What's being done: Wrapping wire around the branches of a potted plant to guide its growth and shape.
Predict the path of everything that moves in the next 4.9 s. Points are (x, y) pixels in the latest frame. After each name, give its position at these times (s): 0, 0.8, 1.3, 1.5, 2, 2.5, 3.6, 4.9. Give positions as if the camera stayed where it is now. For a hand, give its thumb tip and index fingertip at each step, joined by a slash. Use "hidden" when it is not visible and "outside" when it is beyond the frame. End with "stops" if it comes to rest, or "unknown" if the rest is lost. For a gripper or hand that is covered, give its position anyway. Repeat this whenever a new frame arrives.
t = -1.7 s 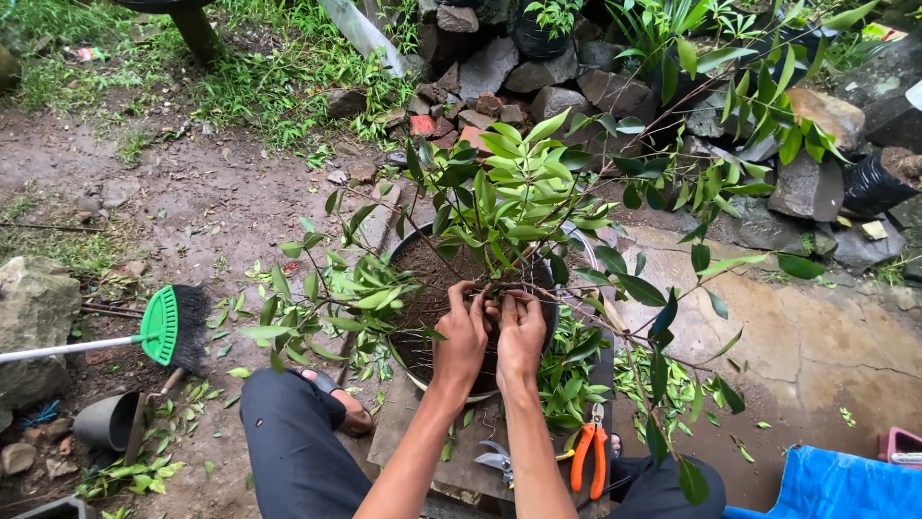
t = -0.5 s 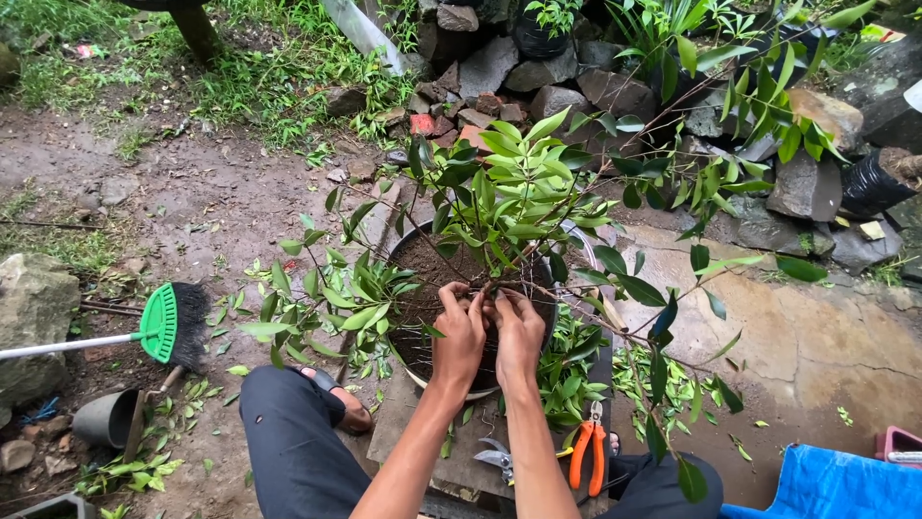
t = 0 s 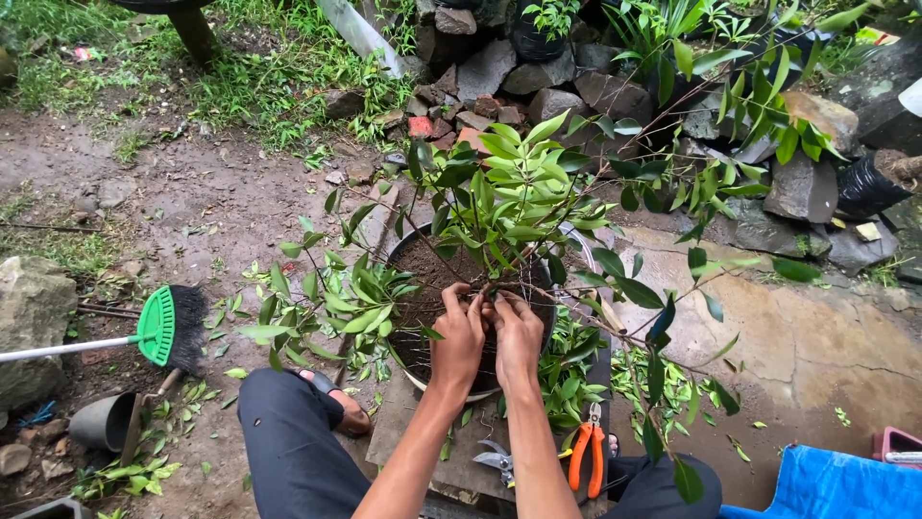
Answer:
left hand: (483, 301)/(472, 292) (485, 305)/(478, 301) (475, 305)/(494, 307) (476, 305)/(493, 308) (473, 300)/(492, 304) (480, 307)/(495, 301) (482, 328)/(491, 294) (478, 320)/(489, 293)
right hand: (495, 294)/(494, 291) (489, 305)/(489, 302) (493, 315)/(487, 301) (492, 316)/(485, 301) (486, 316)/(483, 301) (481, 318)/(484, 302) (488, 310)/(490, 299) (482, 309)/(487, 297)

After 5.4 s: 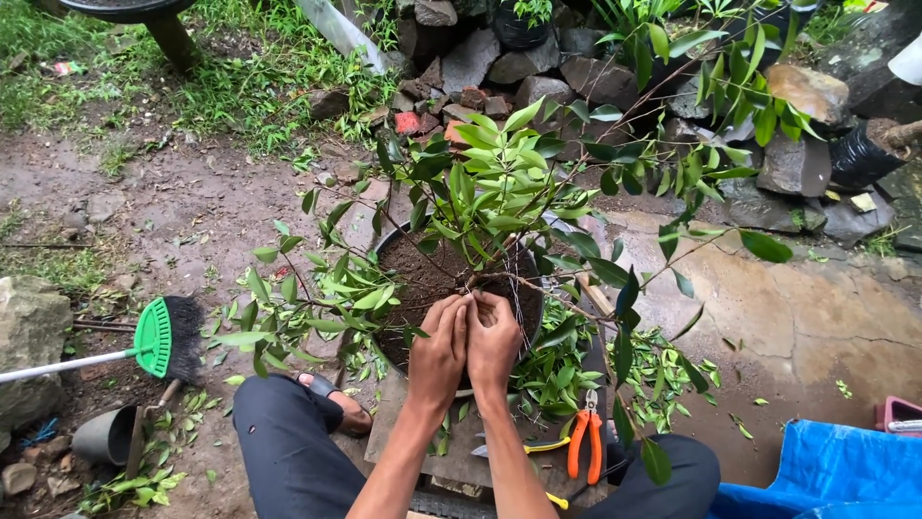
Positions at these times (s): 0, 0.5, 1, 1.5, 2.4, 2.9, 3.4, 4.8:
left hand: (463, 317)/(469, 304) (452, 311)/(460, 305) (437, 309)/(456, 311) (470, 319)/(478, 316) (445, 309)/(466, 309) (456, 311)/(471, 318) (467, 321)/(473, 318) (472, 326)/(478, 317)

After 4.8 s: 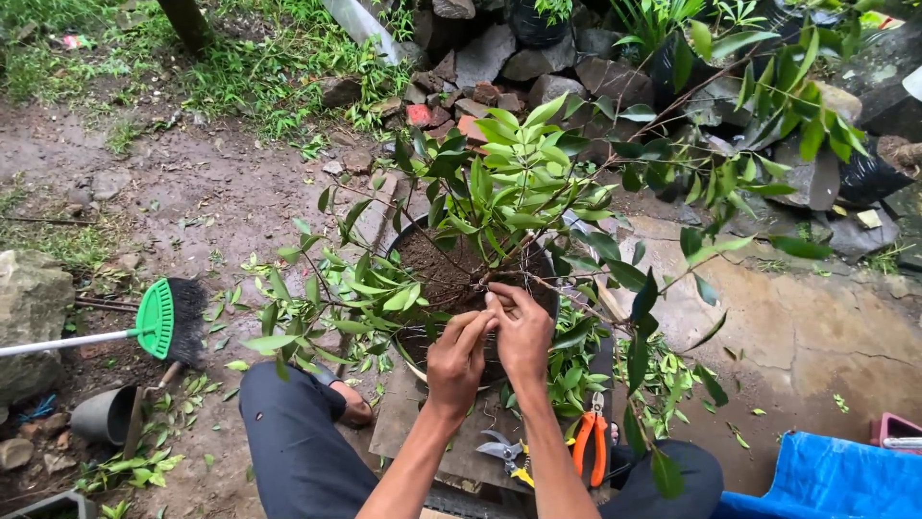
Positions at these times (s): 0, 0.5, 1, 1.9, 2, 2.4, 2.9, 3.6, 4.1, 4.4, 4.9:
short thin silver wire: (488, 301) (494, 301) (494, 304) (495, 288) (495, 287) (497, 283) (500, 297) (502, 293) stops
left hand: (489, 324)/(495, 315) (490, 325)/(498, 316) (501, 332)/(498, 315) (484, 311)/(480, 294) (485, 310)/(480, 293) (484, 295)/(488, 284) (488, 294)/(485, 278) (486, 292)/(492, 288) stops
right hand: (490, 298)/(489, 287) (491, 296)/(484, 290) (504, 338)/(499, 302) (521, 300)/(508, 286) (522, 297)/(507, 282) (518, 303)/(504, 287) (514, 316)/(523, 301) (520, 302)/(522, 302) stops

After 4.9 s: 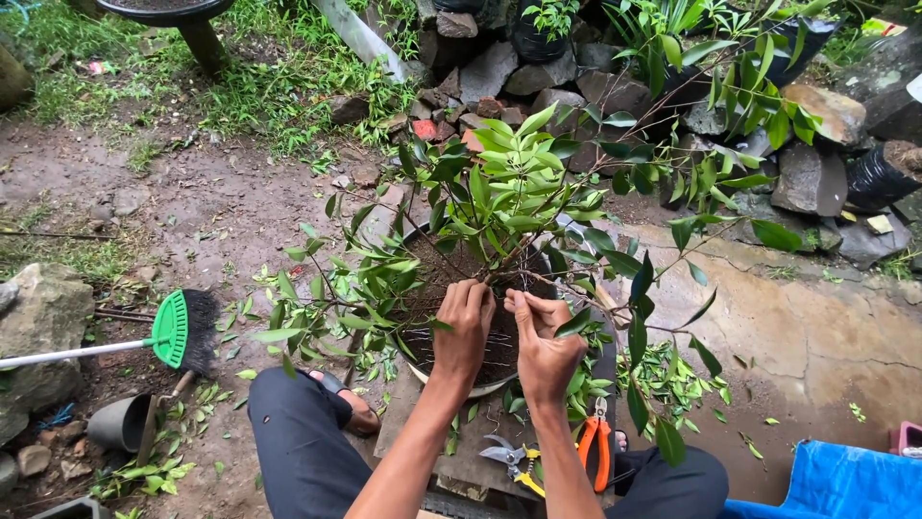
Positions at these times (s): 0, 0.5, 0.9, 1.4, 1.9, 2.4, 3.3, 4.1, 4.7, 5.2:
right hand: (517, 296)/(520, 297) (525, 298)/(517, 294) (492, 301)/(489, 287) (487, 301)/(492, 293) (487, 299)/(493, 301) (490, 298)/(492, 299) (496, 305)/(493, 297) (503, 300)/(505, 297) (505, 298)/(510, 299) (488, 308)/(489, 313)

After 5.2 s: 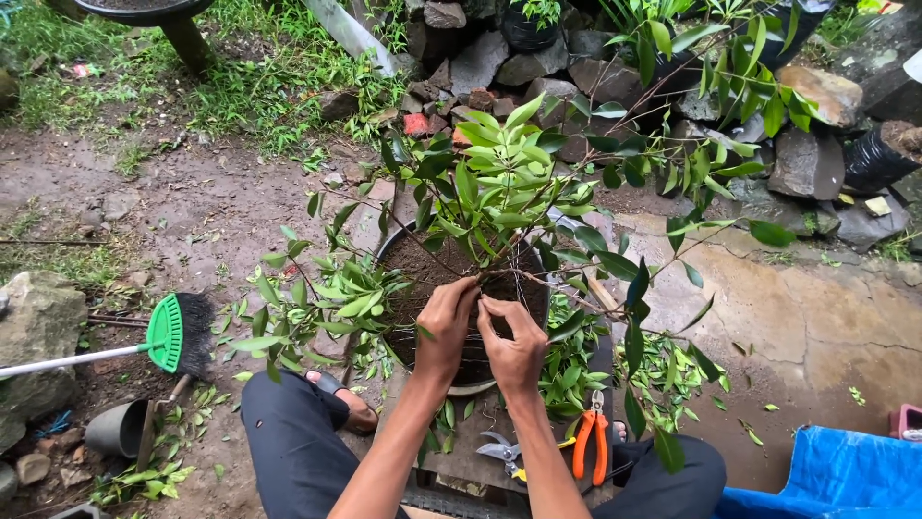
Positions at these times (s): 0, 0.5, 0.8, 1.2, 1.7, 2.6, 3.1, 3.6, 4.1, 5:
left hand: (473, 295)/(475, 285) (478, 303)/(471, 281) (480, 307)/(483, 295) (481, 304)/(482, 298) (477, 305)/(480, 298) (478, 307)/(483, 304) (469, 299)/(472, 297) (470, 299)/(474, 294) (479, 300)/(481, 299) (495, 305)/(492, 303)
right hand: (480, 305)/(481, 311) (483, 311)/(483, 305) (504, 312)/(497, 294) (505, 291)/(492, 284) (484, 292)/(477, 286) (487, 295)/(473, 287) (485, 296)/(483, 291) (485, 304)/(482, 297) (476, 302)/(481, 294) (487, 301)/(476, 293)

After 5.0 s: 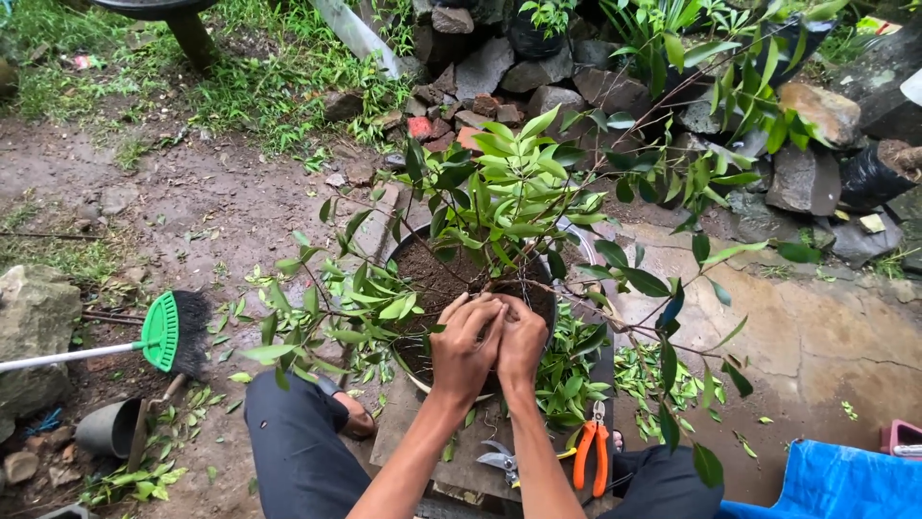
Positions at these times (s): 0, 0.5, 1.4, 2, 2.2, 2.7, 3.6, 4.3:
long leafy plant branch: (644, 334) (644, 334) (639, 331) (635, 334) (638, 336) (605, 357) (566, 394) (574, 382)
left hand: (502, 313)/(499, 312) (513, 321)/(509, 312) (488, 399)/(507, 393) (506, 320)/(510, 307) (506, 316)/(509, 310) (506, 319)/(512, 313) (515, 321)/(526, 314) (519, 327)/(527, 321)
right hand: (493, 309)/(482, 300) (515, 347)/(520, 317) (535, 313)/(542, 300) (532, 315)/(534, 311) (538, 319)/(538, 304) (552, 313)/(543, 296) (537, 341)/(538, 323) (534, 337)/(544, 328)

